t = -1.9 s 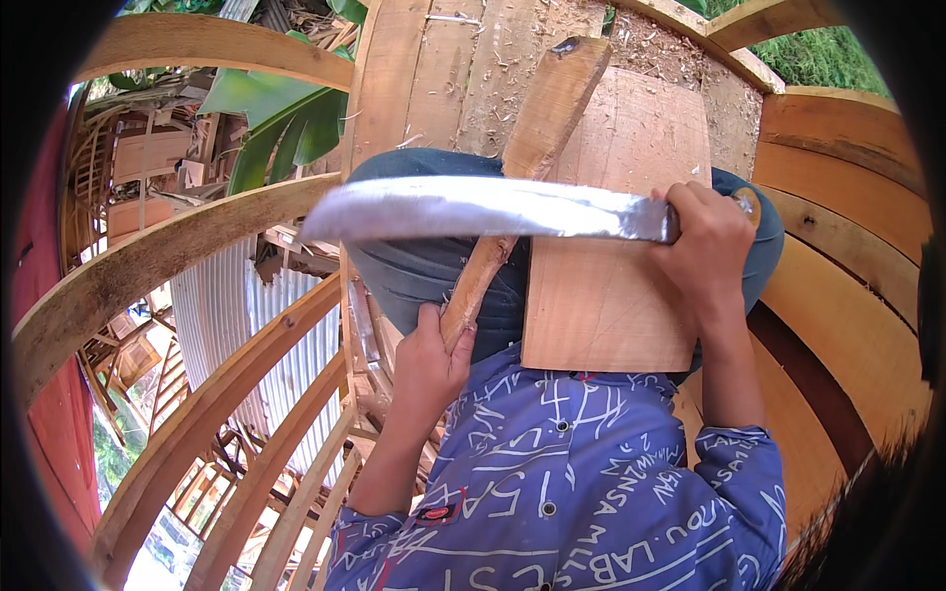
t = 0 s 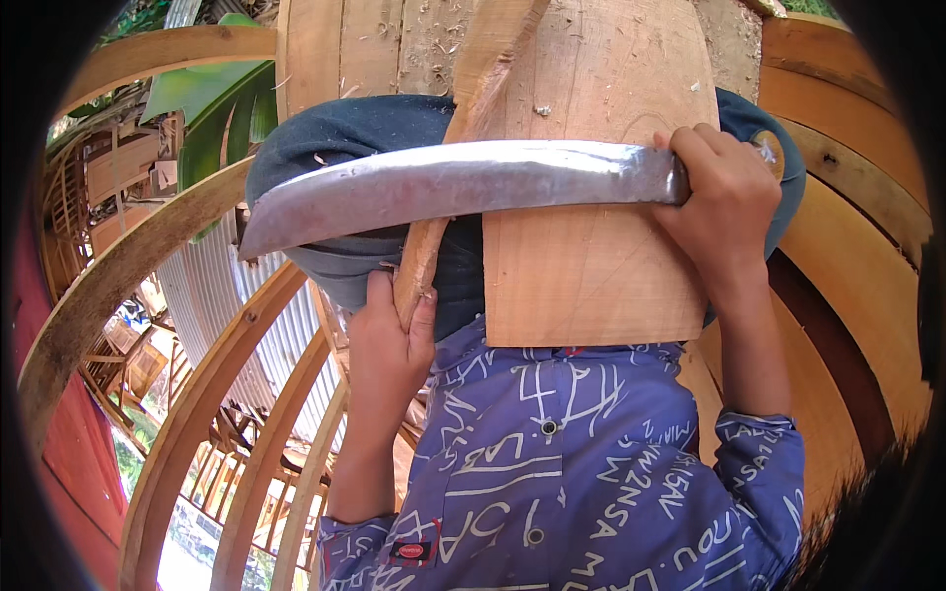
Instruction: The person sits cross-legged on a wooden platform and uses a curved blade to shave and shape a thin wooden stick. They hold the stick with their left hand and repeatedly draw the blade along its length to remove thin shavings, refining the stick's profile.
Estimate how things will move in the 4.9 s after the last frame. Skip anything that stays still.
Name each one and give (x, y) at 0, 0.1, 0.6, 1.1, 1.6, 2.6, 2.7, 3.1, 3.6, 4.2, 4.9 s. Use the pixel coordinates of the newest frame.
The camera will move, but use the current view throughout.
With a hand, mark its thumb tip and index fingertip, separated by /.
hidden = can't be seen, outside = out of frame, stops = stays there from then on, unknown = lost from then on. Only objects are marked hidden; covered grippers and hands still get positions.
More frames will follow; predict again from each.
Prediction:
steel machete with wooden handle: (517, 173) (529, 153) (551, 65) (510, 135) (513, 96) (535, 108) (530, 113) (514, 220) (509, 255) (550, 114) (491, 177)
paddle-shaped wooden stick: (451, 140) (438, 204) (478, 140) (447, 188) (472, 153) (469, 142) (465, 146) (435, 173) (433, 192) (462, 153) (499, 117)
left hand: (439, 287)/(409, 291) (432, 294)/(404, 297) (443, 278)/(415, 278) (438, 282)/(407, 278) (449, 274)/(416, 272) (485, 265)/(459, 267) (484, 270)/(462, 267) (470, 357)/(446, 349) (456, 366)/(434, 362) (436, 301)/(414, 297) (447, 271)/(427, 250)
right hand: (683, 164)/(692, 144) (693, 151)/(703, 135) (714, 141)/(724, 119) (686, 143)/(690, 119) (684, 134)/(691, 108) (685, 154)/(692, 142) (681, 156)/(689, 144) (646, 223)/(661, 224) (636, 260)/(650, 270) (720, 154)/(737, 179) (657, 194)/(667, 169)

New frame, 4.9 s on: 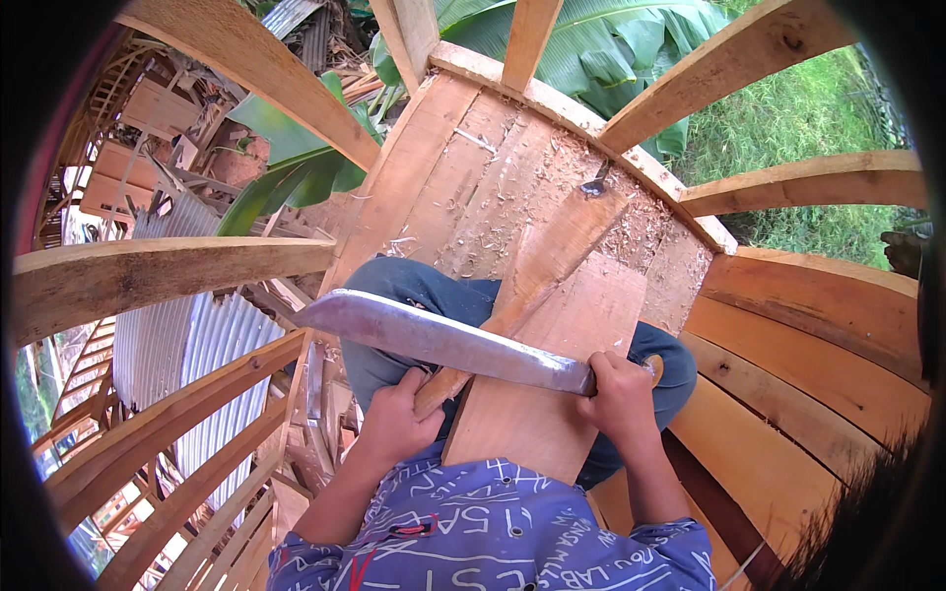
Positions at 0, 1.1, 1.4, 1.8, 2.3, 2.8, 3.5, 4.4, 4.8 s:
steel machete with wooden handle: (485, 353) (540, 277) (513, 321) (565, 261) (499, 318) (511, 316) (528, 283) (528, 265) (601, 225)
paddle-shaped wooden stick: (506, 318) (509, 313) (493, 347) (464, 326) (453, 337) (457, 336) (449, 333) (446, 319) (471, 314)
left hand: (436, 404)/(427, 386) (448, 398)/(439, 373) (432, 413)/(424, 388) (385, 411)/(376, 390) (391, 397)/(378, 386) (395, 393)/(383, 382) (396, 400)/(364, 388) (404, 388)/(388, 372) (423, 350)/(412, 326)
right hand: (586, 390)/(597, 376) (630, 350)/(640, 347) (599, 396)/(615, 382) (623, 371)/(635, 365) (599, 371)/(609, 358) (608, 379)/(614, 369) (610, 368)/(615, 359) (608, 362)/(614, 359) (605, 379)/(617, 381)

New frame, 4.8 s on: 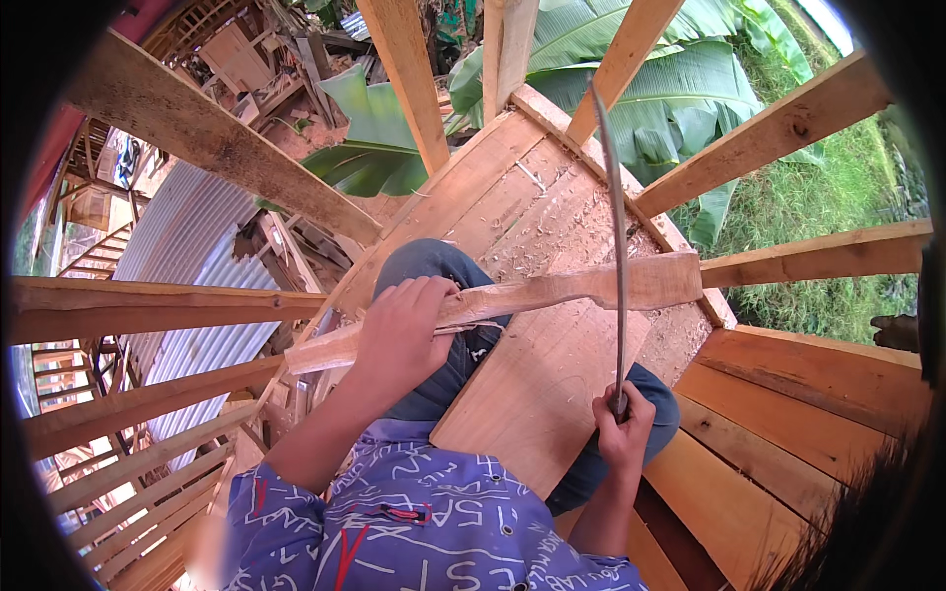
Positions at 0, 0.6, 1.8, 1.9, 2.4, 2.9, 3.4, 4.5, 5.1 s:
steel machete with wooden handle: (621, 263) (682, 290) (609, 288) (597, 292) (474, 345) (563, 299) (540, 296) (479, 309) (510, 291)
paddle-shaped wooden stick: (500, 300) (483, 311) (465, 334) (459, 335) (496, 329) (493, 343) (491, 327) (466, 332) (489, 328)
left hand: (447, 321)/(447, 293) (418, 291)/(438, 280) (406, 358)/(389, 351) (406, 361)/(390, 353) (418, 383)/(392, 387) (427, 382)/(403, 384) (426, 379)/(404, 383) (430, 375)/(410, 382) (442, 374)/(418, 382)
right hand: (597, 400)/(606, 405) (632, 406)/(638, 418) (601, 414)/(605, 421) (597, 414)/(602, 420) (559, 406)/(571, 399) (608, 391)/(618, 390) (601, 375)/(613, 374) (568, 345)/(581, 351) (589, 357)/(599, 351)

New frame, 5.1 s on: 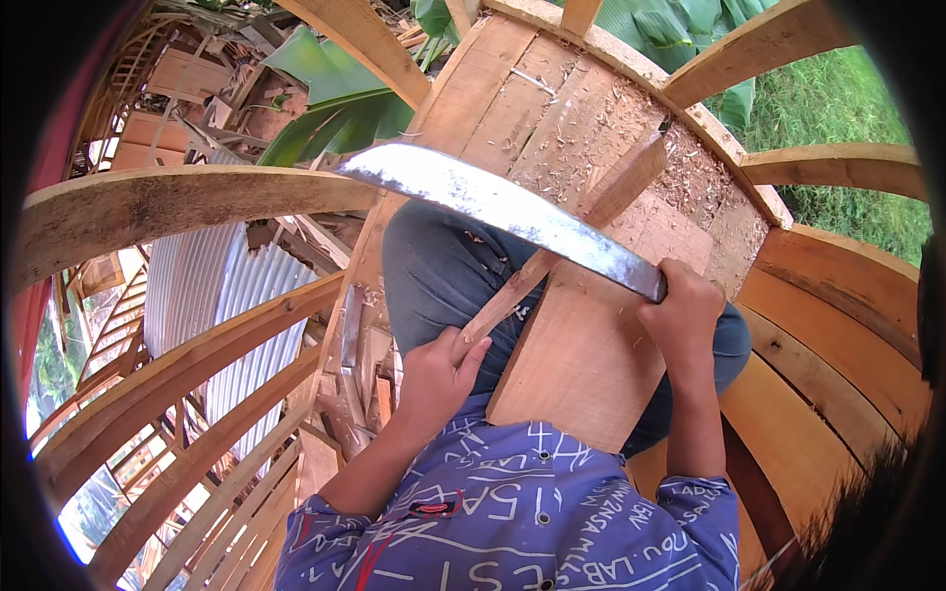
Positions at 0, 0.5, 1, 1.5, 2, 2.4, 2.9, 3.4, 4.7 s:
steel machete with wooden handle: (544, 225) (527, 247) (510, 277) (520, 280) (535, 264) (633, 183) (733, 165) (525, 284) (571, 214)
paddle-shaped wooden stick: (529, 275) (528, 281) (546, 259) (551, 257) (526, 290) (540, 270) (540, 266) (544, 259) (536, 272)
right hand: (649, 289)/(660, 281) (645, 291)/(654, 279) (627, 296)/(639, 287) (643, 289)/(654, 286) (653, 280)/(665, 277) (698, 284)/(706, 282) (734, 260)/(739, 270) (632, 302)/(642, 292) (676, 279)/(683, 272)

